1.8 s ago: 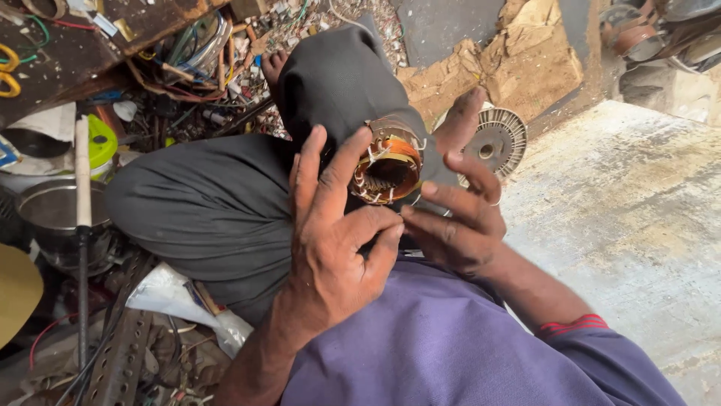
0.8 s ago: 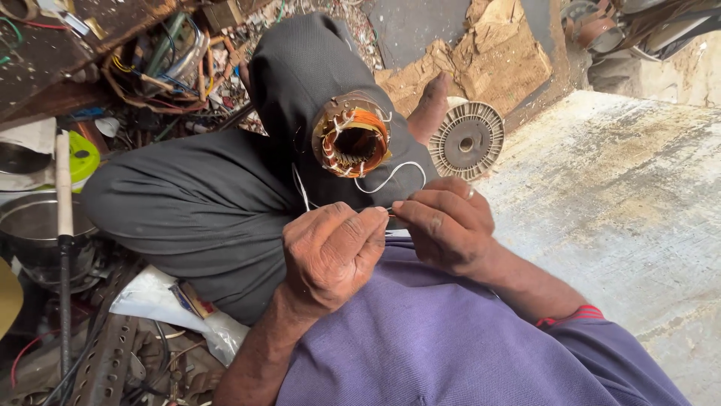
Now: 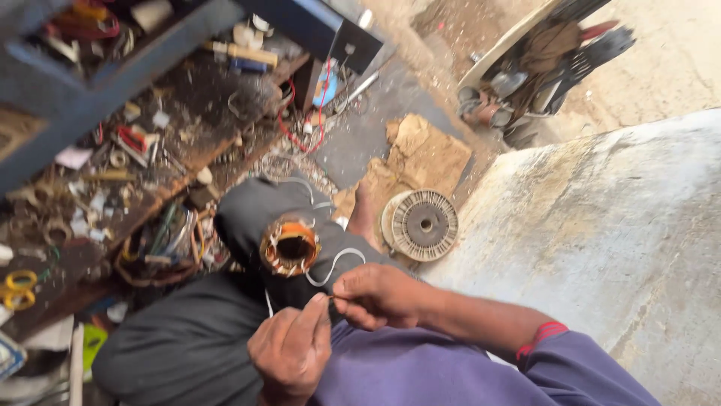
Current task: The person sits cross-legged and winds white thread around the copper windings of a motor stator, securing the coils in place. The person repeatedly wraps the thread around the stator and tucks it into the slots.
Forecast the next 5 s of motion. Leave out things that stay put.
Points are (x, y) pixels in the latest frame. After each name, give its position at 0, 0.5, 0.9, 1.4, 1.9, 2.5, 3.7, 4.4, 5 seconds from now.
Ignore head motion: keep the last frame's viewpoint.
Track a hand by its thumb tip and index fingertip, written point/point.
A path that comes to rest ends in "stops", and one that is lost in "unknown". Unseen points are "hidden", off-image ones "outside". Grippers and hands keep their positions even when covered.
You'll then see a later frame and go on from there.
copper-wound motor stator: (291, 246) (291, 246) (291, 246) (291, 246) (291, 246) (304, 244) (305, 237) stops
white binding thread: (337, 259) (338, 260) (340, 267) (313, 292) (329, 264) (325, 280) (329, 268) (332, 267) (335, 266)
left hand: (323, 301)/(318, 295) (323, 294)/(316, 292) (327, 292)/(318, 287) (312, 304)/(312, 297) (271, 284)/(267, 282) (297, 254)/(294, 258) (308, 243)/(303, 252) (308, 247)/(303, 253) (310, 249)/(304, 254)
right hand: (343, 300)/(342, 285) (336, 291)/(340, 294) (340, 295)/(339, 287) (336, 307)/(334, 292) (340, 265)/(343, 237) (314, 281)/(305, 215) stops

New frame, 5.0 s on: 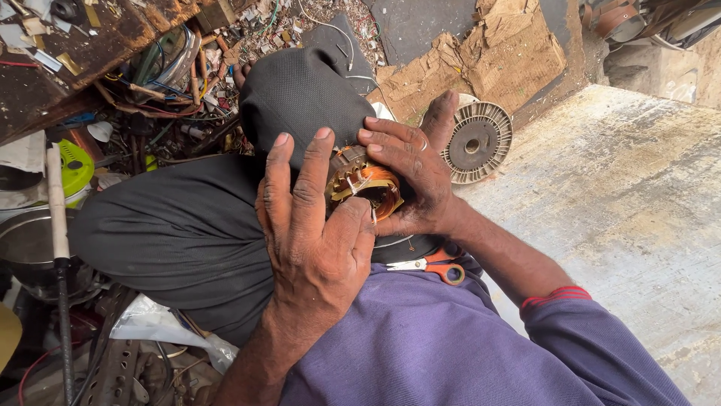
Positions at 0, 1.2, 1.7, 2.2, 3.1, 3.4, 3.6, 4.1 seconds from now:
copper-wound motor stator: (364, 186) (394, 175) (390, 176) (388, 177) (386, 180) (378, 181) (375, 182) (369, 180)
white binding thread: (394, 241) (417, 227) (415, 229) (415, 227) (415, 232) (409, 237) (427, 204) (388, 236)
left hand: (368, 206)/(358, 211) (394, 201)/(382, 212) (390, 196)/(381, 208) (389, 196)/(382, 205) (393, 201)/(381, 205) (388, 209)/(377, 201) (375, 213)/(367, 205) (372, 207)/(361, 213)
right hand: (357, 230)/(373, 153) (375, 231)/(398, 147) (374, 232)/(396, 148) (370, 227)/(392, 146) (371, 230)/(392, 146) (372, 230)/(389, 145) (393, 233)/(427, 172) (393, 214)/(402, 201)

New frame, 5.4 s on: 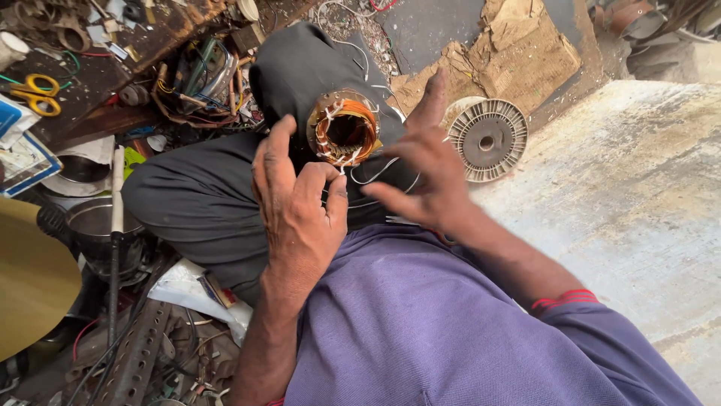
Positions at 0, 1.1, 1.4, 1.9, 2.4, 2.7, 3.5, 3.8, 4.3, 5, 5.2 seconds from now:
copper-wound motor stator: (344, 130) (344, 130) (344, 130) (344, 130) (344, 130) (344, 130) (344, 130) (344, 130) (344, 130) (344, 130) (329, 122)
white binding thread: (374, 176) (350, 197) (333, 232) (290, 223) (243, 212) (267, 212) (307, 152) (308, 160) (364, 163) (374, 131) (348, 115)
left hand: (343, 180)/(330, 176) (329, 282)/(339, 226) (317, 341)/(338, 272) (251, 331)/(263, 251) (180, 316)/(181, 235) (207, 305)/(212, 232) (343, 187)/(331, 165) (340, 208)/(337, 203) (346, 194)/(346, 178) (348, 170)/(346, 157) (350, 171)/(347, 158)
right hand: (372, 187)/(390, 153) (429, 182)/(432, 155) (359, 202)/(349, 180) (369, 199)/(361, 176) (392, 189)/(389, 176) (360, 200)/(358, 180) (362, 266)/(343, 244) (365, 199)/(349, 181) (377, 162)/(366, 159) (389, 164)/(388, 180) (355, 152)/(375, 148)

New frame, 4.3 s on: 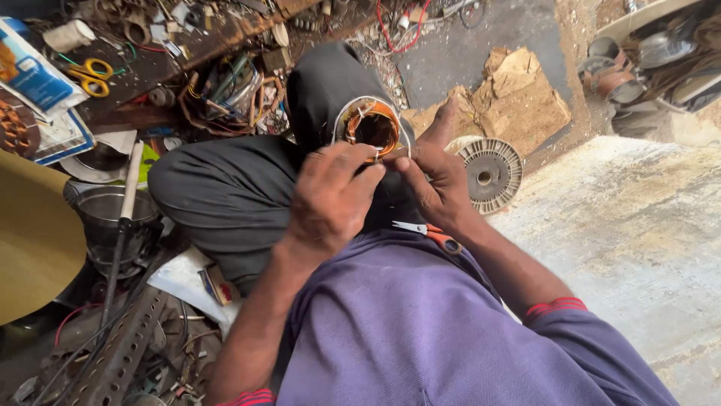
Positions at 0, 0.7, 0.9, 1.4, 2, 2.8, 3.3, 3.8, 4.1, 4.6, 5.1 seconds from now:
copper-wound motor stator: (371, 129) (371, 129) (360, 122) (356, 123) (363, 126) (367, 130) (362, 129) (366, 126) stops
white binding thread: (394, 155) (403, 131) (383, 114) (336, 111) (402, 149) (415, 161) (357, 134) (415, 155) (425, 150) (398, 155) (391, 155)
left hand: (379, 177)/(384, 158) (374, 164)/(375, 152) (375, 166)/(374, 154) (372, 164)/(370, 154) (383, 157)/(371, 151) (387, 159)/(374, 156) (381, 166)/(373, 144) (383, 158)/(370, 153) (387, 158)/(373, 149) (387, 159)/(372, 152) (380, 158)/(373, 151)
right hand: (403, 159)/(391, 157) (415, 161)/(409, 179) (385, 147)/(402, 146) (365, 160)/(375, 138) (436, 167)/(444, 158) (477, 156)/(478, 139) (369, 151)/(368, 140) (449, 169)/(455, 162) (481, 160)/(490, 158) (409, 153)/(412, 142) (399, 152)/(399, 155)

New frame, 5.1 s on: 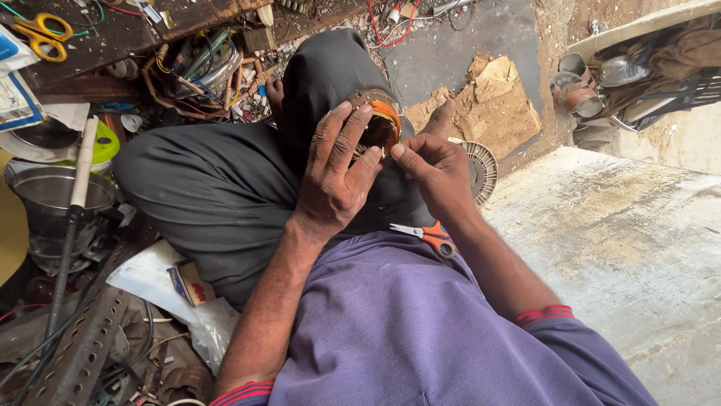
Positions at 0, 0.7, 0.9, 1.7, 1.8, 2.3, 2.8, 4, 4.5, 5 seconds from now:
white binding thread: (388, 155) (382, 150) (377, 153) (406, 158) (403, 164) (408, 147) (403, 165) (389, 147) (371, 156) (383, 162)
left hand: (380, 156)/(374, 149) (381, 161)/(371, 149) (383, 155)/(371, 142) (389, 155)/(374, 148) (386, 154)/(373, 147) (380, 152)/(365, 157) (374, 187)/(375, 158) (377, 163)/(366, 169) (351, 154)/(337, 126) (377, 163)/(369, 137)
right hand: (396, 152)/(395, 155) (391, 148)/(397, 145) (389, 149)/(393, 145) (466, 137)/(454, 157) (433, 144)/(428, 158) (409, 158)/(409, 152) (398, 175)/(400, 171) (403, 165)/(395, 146) (392, 157)/(388, 152) (406, 145)/(419, 126)

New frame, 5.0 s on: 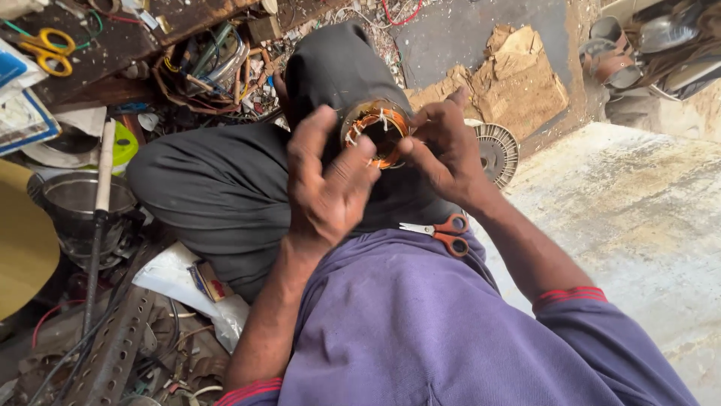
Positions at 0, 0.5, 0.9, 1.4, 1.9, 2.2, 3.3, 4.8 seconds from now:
copper-wound motor stator: (376, 133) (382, 133) (387, 112) (402, 96) (403, 101) (401, 115) (377, 131) (377, 131)
white binding thread: (383, 162) (366, 161) (379, 158) (393, 146) (395, 151) (394, 159) (399, 187) (259, 219)
left hand: (374, 166)/(362, 142) (378, 166)/(381, 153) (365, 161)/(344, 131) (401, 158)/(387, 122) (401, 148)/(386, 134) (392, 147)/(382, 138) (376, 213)/(383, 192) (359, 234)/(354, 207)
right hand: (405, 144)/(418, 123) (406, 136)/(413, 122) (412, 139)/(419, 100) (415, 139)/(413, 90) (414, 163)/(412, 96) (415, 166)/(414, 104) (407, 222)/(407, 186) (415, 201)/(409, 196)

